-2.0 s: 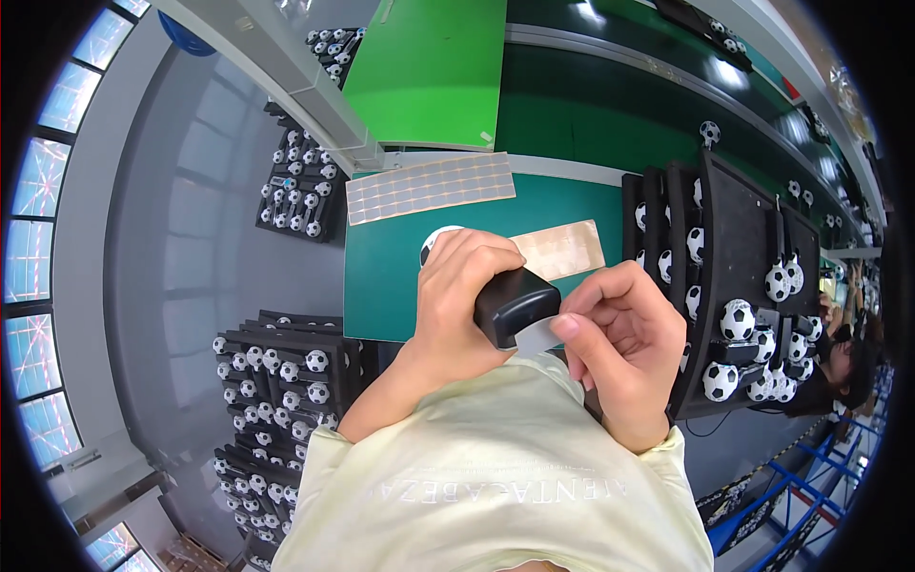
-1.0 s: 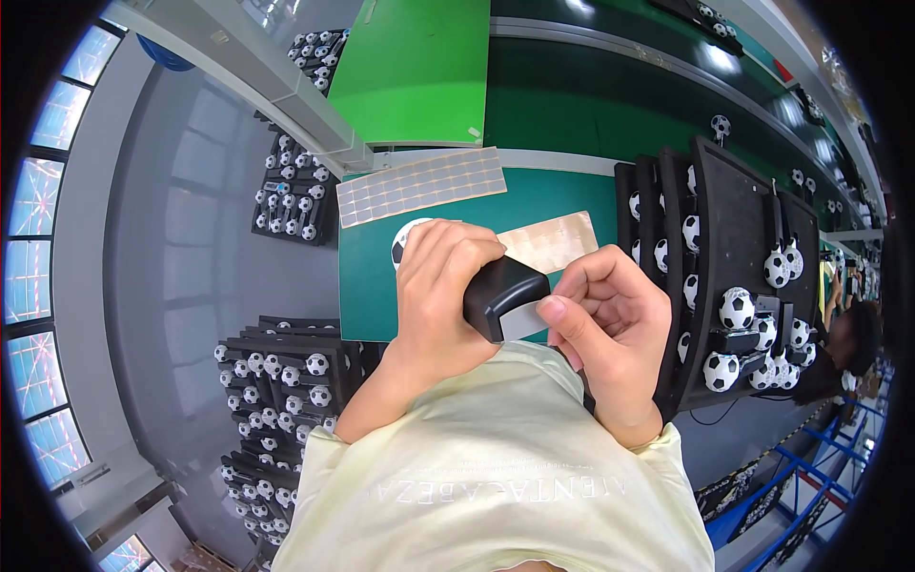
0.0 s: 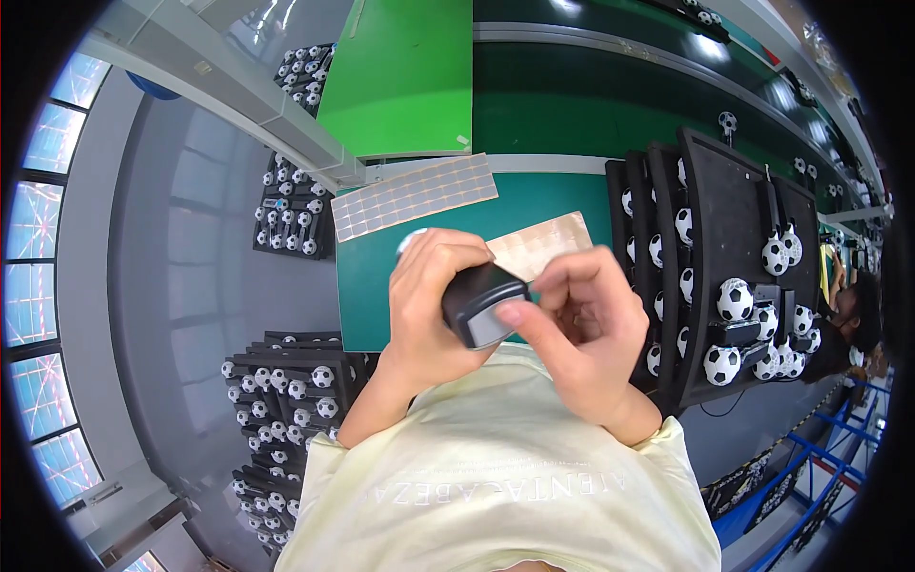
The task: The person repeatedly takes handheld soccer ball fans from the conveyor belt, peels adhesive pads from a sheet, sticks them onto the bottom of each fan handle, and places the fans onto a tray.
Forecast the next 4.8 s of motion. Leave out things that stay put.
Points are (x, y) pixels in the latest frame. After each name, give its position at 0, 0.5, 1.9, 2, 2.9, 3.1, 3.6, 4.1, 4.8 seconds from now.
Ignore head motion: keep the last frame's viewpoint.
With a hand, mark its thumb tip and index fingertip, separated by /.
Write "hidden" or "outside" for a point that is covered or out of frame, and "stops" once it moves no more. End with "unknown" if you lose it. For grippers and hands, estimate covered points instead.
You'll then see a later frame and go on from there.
soccer ball fan with black handle: (462, 283) (457, 261) (620, 107) stops
soccer ball fan with black handle: (735, 297) (735, 297) (748, 290) (753, 288) (365, 307) (371, 305) (401, 311) (438, 306) (462, 300)
gray adhesive pad: hidden hidden hidden hidden hidden hidden hidden (526, 306) (506, 339)
left hand: (510, 302)/(485, 260) (528, 297)/(506, 245) (493, 321)/(498, 283) (510, 328)/(514, 288) (369, 303)/(348, 275) (393, 302)/(362, 274) (453, 317)/(412, 275) (481, 318)/(450, 271) (510, 323)/(494, 277)
right hand: (514, 301)/(537, 290) (512, 285)/(510, 284) (720, 287)/(757, 282) (732, 287)/(760, 279) (486, 288)/(488, 281) (485, 289)/(488, 282) (486, 288)/(491, 283) (538, 283)/(542, 281) (527, 322)/(543, 313)

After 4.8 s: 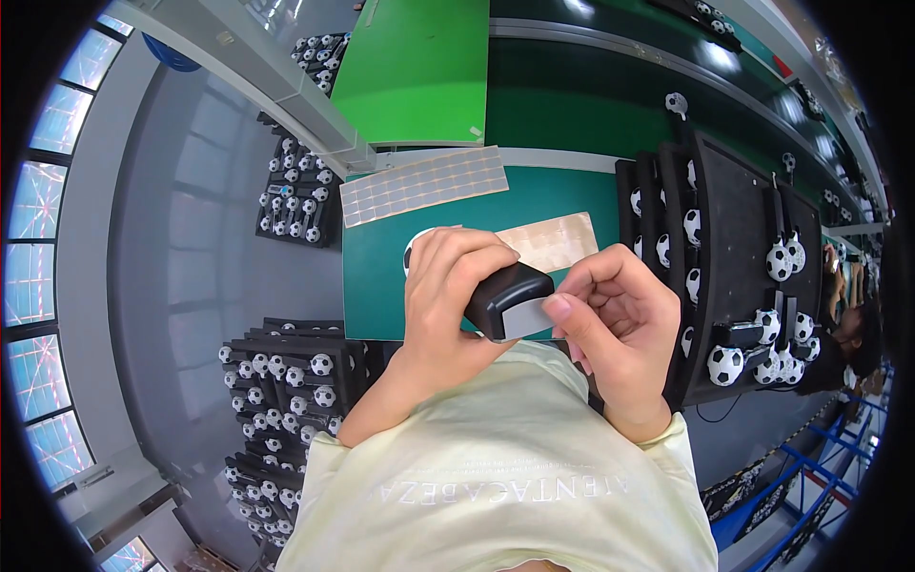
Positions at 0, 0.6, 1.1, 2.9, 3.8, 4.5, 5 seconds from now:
soccer ball fan with black handle: (479, 282) (478, 280) (485, 279) (642, 115) stops
soccer ball fan with black handle: (735, 363) (735, 363) (735, 363) hidden (504, 291) (352, 322) (355, 328)
gray adhesive pad: (526, 319) (525, 315) (504, 295) hidden hidden hidden hidden
left hand: (524, 308)/(514, 258) (528, 305)/(514, 254) (532, 314)/(508, 248) (506, 296)/(504, 263) (452, 242)/(468, 208) (343, 303)/(334, 284) (385, 318)/(356, 293)
right hand: (549, 302)/(564, 294) (547, 298)/(565, 291) (530, 272)/(542, 263) (724, 328)/(760, 325) (578, 326)/(546, 252) (464, 257)/(466, 247) (463, 248)/(469, 246)

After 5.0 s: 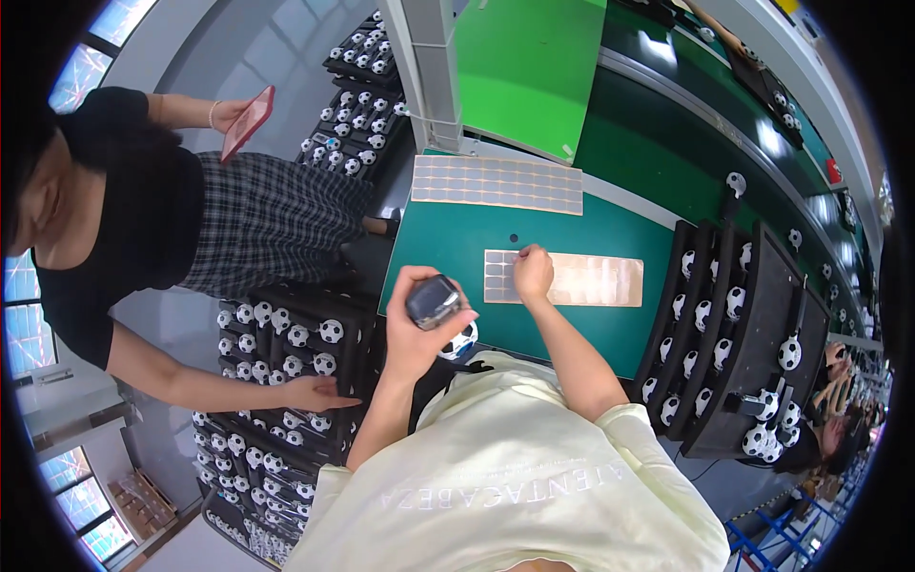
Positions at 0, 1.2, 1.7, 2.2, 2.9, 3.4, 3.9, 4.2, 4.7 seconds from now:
soccer ball fan with black handle: (443, 316) (576, 321) (578, 326) (583, 324) (580, 296) (644, 186) (736, 186) stops
soccer ball fan with black handle: (752, 405) (752, 405) (752, 405) (752, 405) (752, 405) (752, 405) (752, 405) (753, 405) (565, 284)
gray adhesive pad: (513, 257) (584, 349) (585, 354) (584, 349) (584, 330) hidden hidden hidden hidden
left hand: (468, 313)/(443, 278) (574, 342)/(587, 300) (574, 345)/(588, 305) (574, 346)/(590, 308) (589, 337)/(597, 287) (505, 318)/(515, 281) (498, 309)/(505, 279) (557, 311)/(578, 282) (565, 299)/(614, 275)
right hand: (518, 256)/(524, 256) (599, 335)/(619, 335) (601, 344)/(617, 338) (598, 339)/(617, 340) (606, 293)/(581, 313) (635, 204)/(625, 207) (711, 295)/(746, 285) (731, 397)/(752, 406) (598, 334)/(623, 293)

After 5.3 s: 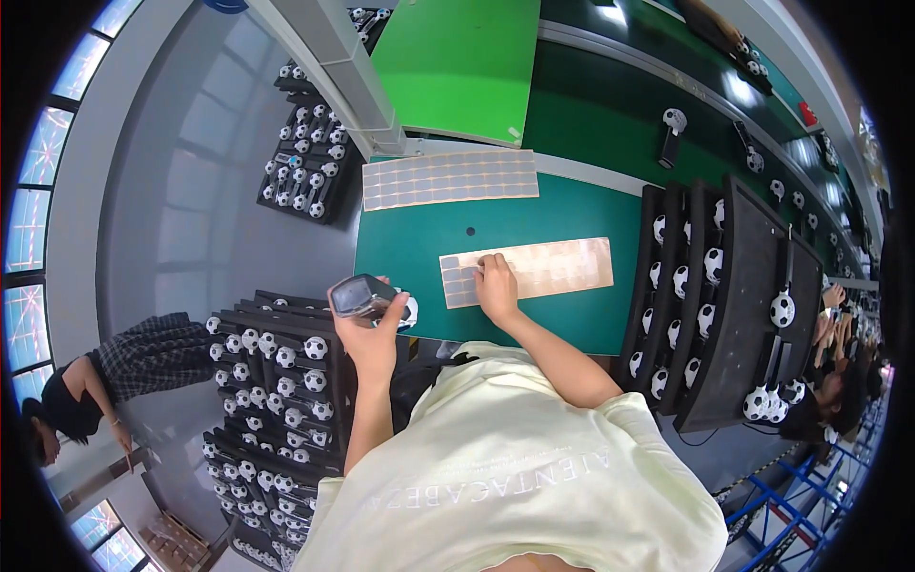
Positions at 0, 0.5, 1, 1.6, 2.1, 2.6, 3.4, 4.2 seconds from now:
soccer ball fan with black handle: (375, 302) (407, 291) (488, 283) (504, 289) (520, 296) (520, 299) (553, 210) (692, 146)
gray adhesive pad: hidden (475, 276) (555, 334) (574, 341) (576, 343) (556, 345) hidden hidden
left hand: (404, 296)/(366, 280) (443, 290)/(404, 264) (516, 283)/(502, 260) unknown
right hand: (478, 273)/(482, 266) (480, 272)/(483, 271) (571, 324)/(589, 317) (591, 323)/(607, 319) (593, 326)/(612, 323) (581, 316)/(598, 304) (582, 246)/(574, 246) (772, 283)/(792, 284)

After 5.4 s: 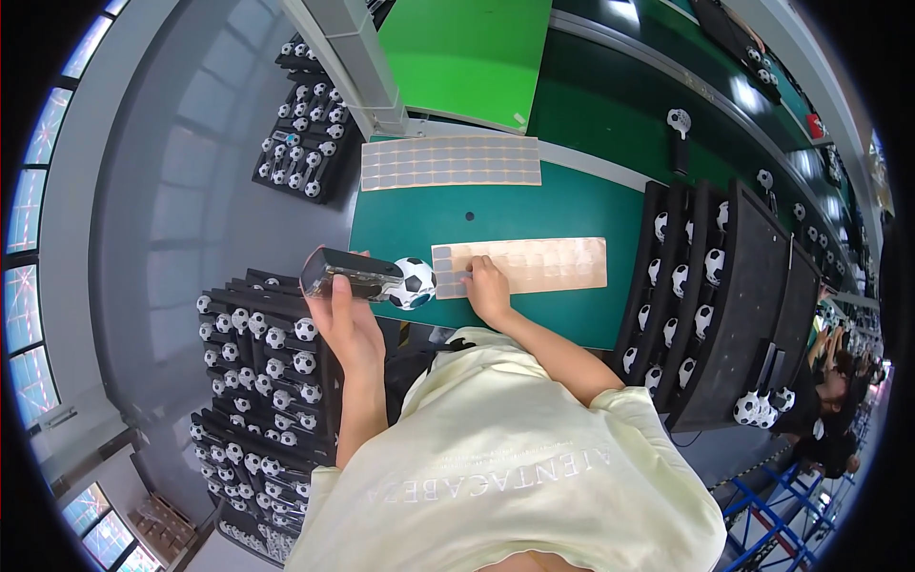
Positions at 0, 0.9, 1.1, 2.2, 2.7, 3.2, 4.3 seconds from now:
soccer ball fan with black handle: (372, 277) (465, 263) (530, 272) (590, 297) (601, 290) (611, 321) (706, 151)
gray adhesive pad: hidden (550, 313) (570, 340) (586, 330) (570, 313) hidden hidden
left hand: (338, 277)/(321, 250) (493, 269)/(462, 234) (538, 280)/(522, 244) (583, 317)/(585, 276) (579, 308)/(582, 270) (572, 336)/(579, 304) (509, 276)/(525, 247)
right hand: (465, 279)/(472, 268) (560, 287)/(561, 287) (590, 325)/(604, 319) (605, 317)/(623, 319) (598, 294)/(619, 275) (580, 313)/(557, 319) (738, 390)/(759, 398)

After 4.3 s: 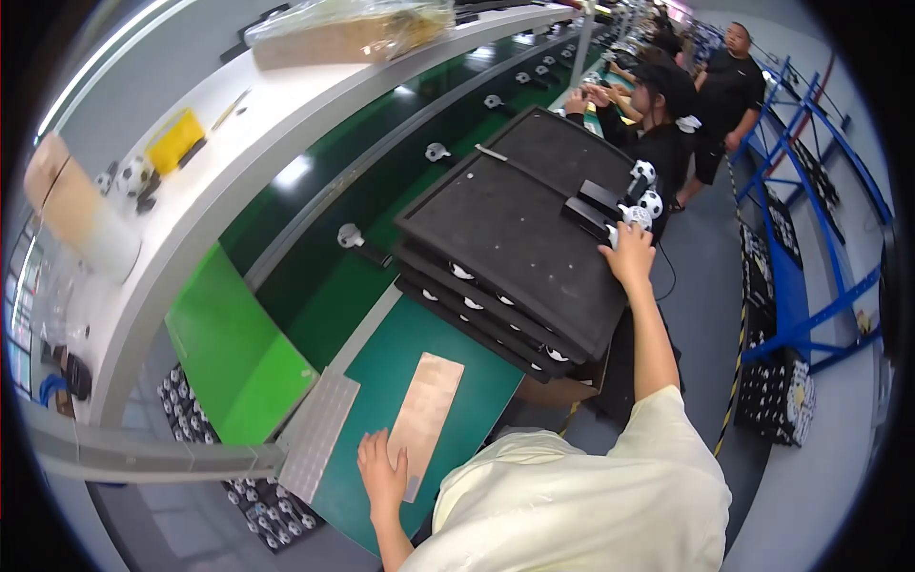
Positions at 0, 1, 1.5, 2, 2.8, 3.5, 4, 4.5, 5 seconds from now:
soccer ball fan with black handle: (606, 227) (362, 558) (358, 530) (361, 480) (352, 468) (381, 465) (386, 465) (392, 464) (397, 464)
gray adhesive pad: hidden hidden hidden hidden (388, 424) (407, 436) stops
tan backing sheet with a few pads: (422, 425) (400, 416) (397, 397) (413, 395) stops
left hand: (404, 451)/(386, 431) outside/(334, 569) (337, 541)/(331, 538) (330, 481)/(320, 472) (303, 480)/(304, 471) (324, 473)/(312, 466) (327, 464)/(318, 456) (327, 472)/(311, 462) (336, 468)/(323, 459)
right hand: (605, 246)/(620, 221) (428, 433)/(400, 423) (414, 435)/(411, 432) (400, 439)/(396, 431) (393, 416)/(398, 417) (408, 426)/(413, 429) stops

